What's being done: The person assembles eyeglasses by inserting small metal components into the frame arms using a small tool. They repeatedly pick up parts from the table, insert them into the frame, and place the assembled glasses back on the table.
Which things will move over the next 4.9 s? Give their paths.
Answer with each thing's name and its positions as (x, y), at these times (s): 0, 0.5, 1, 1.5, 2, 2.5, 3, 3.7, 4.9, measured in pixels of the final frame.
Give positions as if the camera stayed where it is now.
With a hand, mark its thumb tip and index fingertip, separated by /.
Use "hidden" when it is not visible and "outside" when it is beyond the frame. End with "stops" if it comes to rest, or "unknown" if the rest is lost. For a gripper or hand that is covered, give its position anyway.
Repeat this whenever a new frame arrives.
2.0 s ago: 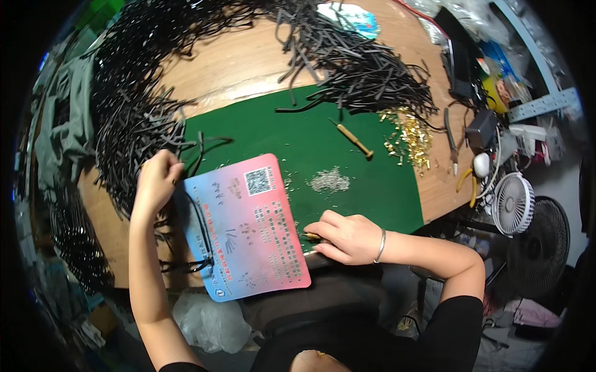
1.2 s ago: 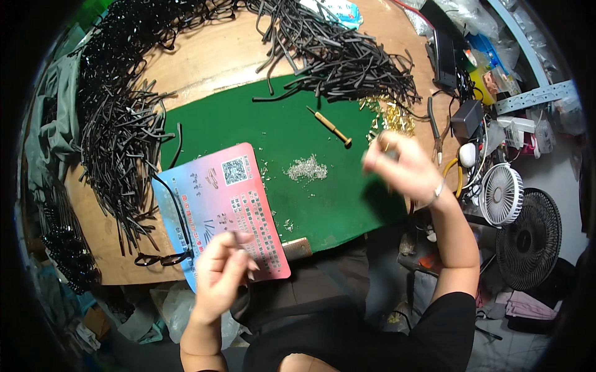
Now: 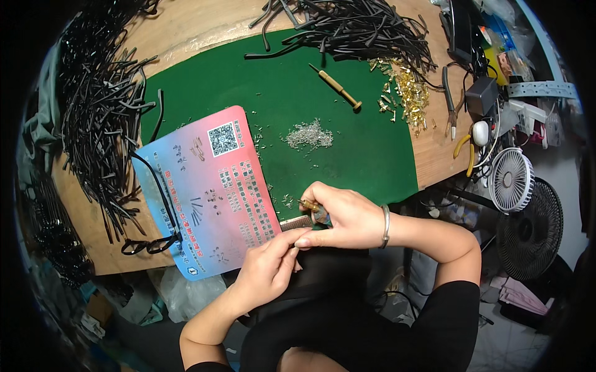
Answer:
small brass-tipped electric screwdriver: (317, 211) (345, 180) (343, 181) (339, 181) (308, 212) (287, 218) (298, 210) (371, 156) (321, 204)
black temple arm: (280, 227) (271, 218) (266, 229) (267, 232) (263, 220) (265, 219) (246, 193) hidden (262, 256)
black temple arm: (271, 54) (271, 54) (271, 54) (271, 54) (271, 54) (271, 54) (271, 54) (255, 87) (290, 240)
left hand: (295, 247)/(306, 230) (267, 217)/(269, 199) (261, 222)/(263, 205) (261, 224)/(261, 205) (267, 216)/(264, 200) (264, 217)/(263, 199) (242, 197)/(240, 174) (236, 111)/(240, 97) (288, 242)/(302, 231)
right hand: (303, 237)/(307, 203) (337, 192)/(324, 169) (338, 192)/(320, 166) (334, 191)/(316, 166) (299, 228)/(282, 214) (284, 221)/(275, 212) (303, 225)/(293, 201) (369, 163)/(365, 156) (300, 236)/(301, 227)

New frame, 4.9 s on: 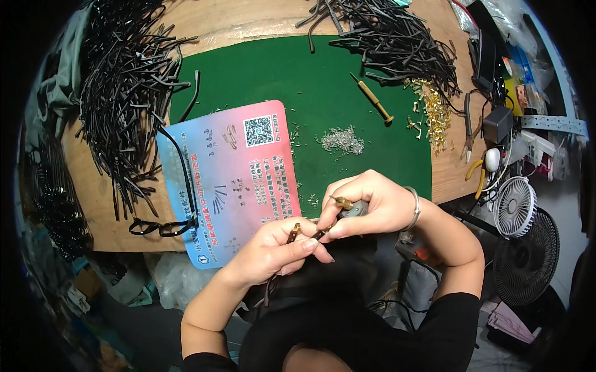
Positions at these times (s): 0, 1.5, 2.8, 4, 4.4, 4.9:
small brass-tipped electric screwdriver: (351, 207) (373, 182) (309, 212) (305, 209) (302, 206) (340, 161)
black temple arm: (284, 251) hidden hidden hidden hidden (265, 246)
black temple arm: (314, 238) (285, 216) (289, 205) (283, 201) (286, 199) (272, 215)
left hand: (313, 240)/(326, 231) (284, 218)/(290, 197) (284, 213)/(290, 188) (280, 210)/(285, 184) (281, 207)/(285, 182) (271, 187)/(279, 173)
right hand: (328, 235)/(328, 227) (361, 194)/(351, 166) (316, 215)/(298, 208) (304, 209)/(292, 209) (300, 212)/(293, 201) (327, 171)/(333, 162)

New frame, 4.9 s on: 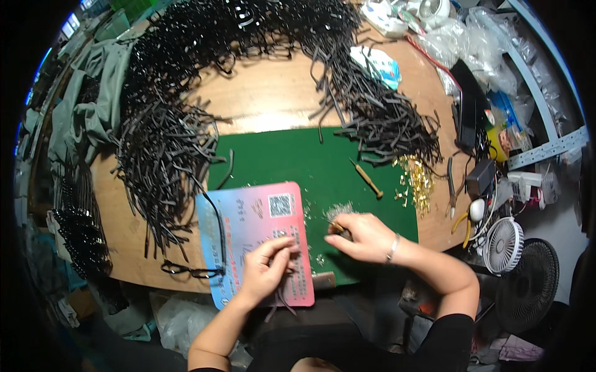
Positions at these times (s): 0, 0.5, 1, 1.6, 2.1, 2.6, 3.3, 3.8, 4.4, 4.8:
small brass-tipped electric screwdriver: (341, 231) (328, 196) (313, 159) (329, 287) (319, 267) (329, 264) (342, 259) (330, 257) (328, 259) (321, 261)
black temple arm: (280, 296) (283, 282) (278, 292) (276, 293) (292, 292) (308, 290) (303, 292) stops
black temple arm: (287, 272) (328, 256) (258, 253) (230, 259) (243, 274) (271, 286) (264, 285) (257, 269) stops
black eyeglass front frame: hidden (266, 61) (292, 151) (300, 280) (303, 287) (301, 292) (298, 295) (289, 298) stops
black eyeglass front frame: hidden (263, 58) (288, 142) (314, 158) stops
left hand: (287, 250)/(293, 240) (298, 269)/(298, 237) (281, 255)/(282, 254) (275, 255)/(274, 251) (283, 258)/(281, 253) (287, 261)/(290, 254) (286, 266)/(293, 254) (283, 264)/(293, 254) stops
right hand: (330, 238)/(335, 232) (282, 72)/(292, 69) (319, 167)/(324, 163) (319, 301)/(315, 299) (320, 277)/(312, 247) (344, 271)/(336, 253) (336, 268)/(322, 251) (322, 275)/(305, 260) (320, 275)/(301, 261) (321, 270)/(301, 257)

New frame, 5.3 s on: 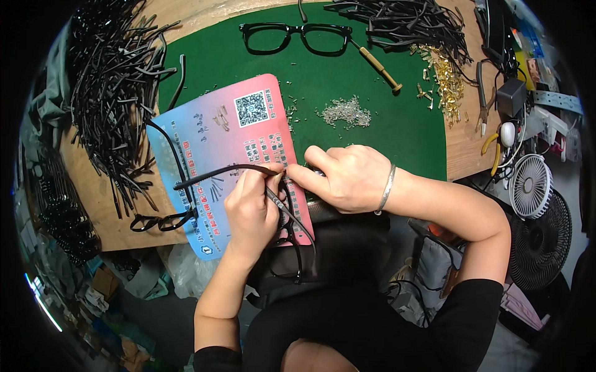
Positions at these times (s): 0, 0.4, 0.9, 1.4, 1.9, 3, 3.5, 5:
small brass-tipped electric screwdriver: (317, 173) (334, 180) (347, 177) (338, 177) (345, 186) (327, 216) (318, 214) (345, 188)
black temple arm: (295, 219) (288, 174) (246, 251) (266, 271) (251, 265) (270, 278) (263, 274) (176, 160)
black temple arm: (226, 169) (209, 124) (211, 114) (193, 120) (166, 123) (194, 122) (195, 116) (185, 155)
black eyeglass front frame: (287, 231) (267, 180) (264, 177) (255, 166) (250, 166) (266, 172) (267, 172) (163, 220)
left hand: (274, 178)/(276, 170) (243, 136)/(242, 118) (264, 231)/(260, 230) (280, 222)/(281, 217) (280, 220)/(277, 217) (284, 227)/(284, 226) (286, 226)/(283, 225) (146, 160)/(143, 158)
right hand: (319, 184)/(294, 164) (323, 202)/(309, 168) (342, 191)/(320, 169) (341, 189)/(316, 163) (332, 205)/(313, 182) (320, 234)/(304, 224) (320, 227)/(301, 211) (336, 197)/(325, 178)

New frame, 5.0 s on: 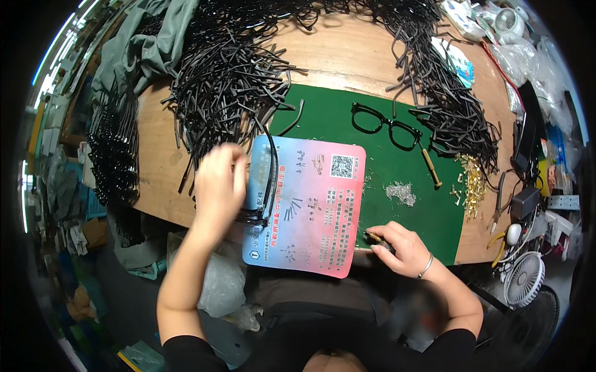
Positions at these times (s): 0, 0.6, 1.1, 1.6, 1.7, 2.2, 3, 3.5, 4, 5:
small brass-tipped electric screwdriver: (383, 244) (453, 226) (473, 194) (406, 242) (394, 244) (393, 232) (400, 236) (419, 232) (415, 233) (380, 247)
black temple arm: hidden (229, 122) (324, 236) (361, 255) (360, 254) (366, 256) (375, 224) (343, 246) (342, 251) (349, 235)
left hand: (243, 160)/(240, 157) (223, 133)/(219, 139) (330, 226)/(336, 222) (362, 255)/(370, 248) (361, 254)/(369, 247) (363, 256)/(373, 254) (372, 224)/(379, 212) (339, 240)/(347, 227) (342, 242)/(349, 229) (348, 237)/(353, 221)
right hand: (374, 249)/(371, 233) (440, 221)/(445, 214) (458, 191)/(461, 194) (385, 244)/(388, 239) (375, 245)/(380, 242) (378, 241)/(368, 242) (389, 247)/(403, 214) (405, 239)/(406, 216) (404, 242)/(402, 217) (368, 257)/(363, 241)

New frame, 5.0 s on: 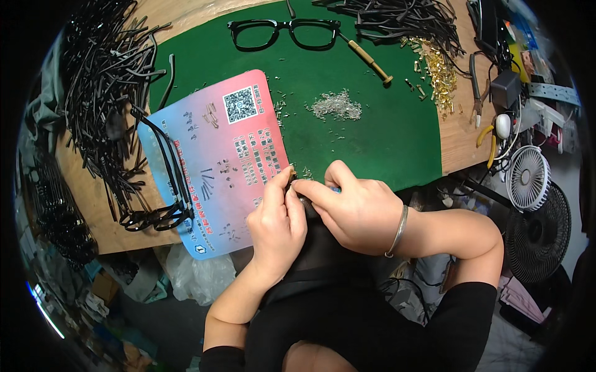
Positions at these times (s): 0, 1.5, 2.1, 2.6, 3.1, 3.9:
small brass-tipped electric screwdriver: (333, 189) (310, 192) (347, 169) (351, 167) (355, 163) (418, 89)
black temple arm: (290, 186) (290, 185) (304, 1) (229, 10) (227, 35) (240, 192)
black temple arm: hidden hidden hidden hidden outside (281, 71)
left hand: (290, 188)/(286, 167) (287, 186)/(289, 166) (304, 8)/(296, 1) (298, 4)/outside outside (295, 59)/(295, 24)
right hand: (322, 207)/(308, 188) (309, 202)/(300, 182) (341, 178)/(334, 158) (340, 175)/(334, 159) (341, 172)/(334, 155) (403, 94)/(410, 91)

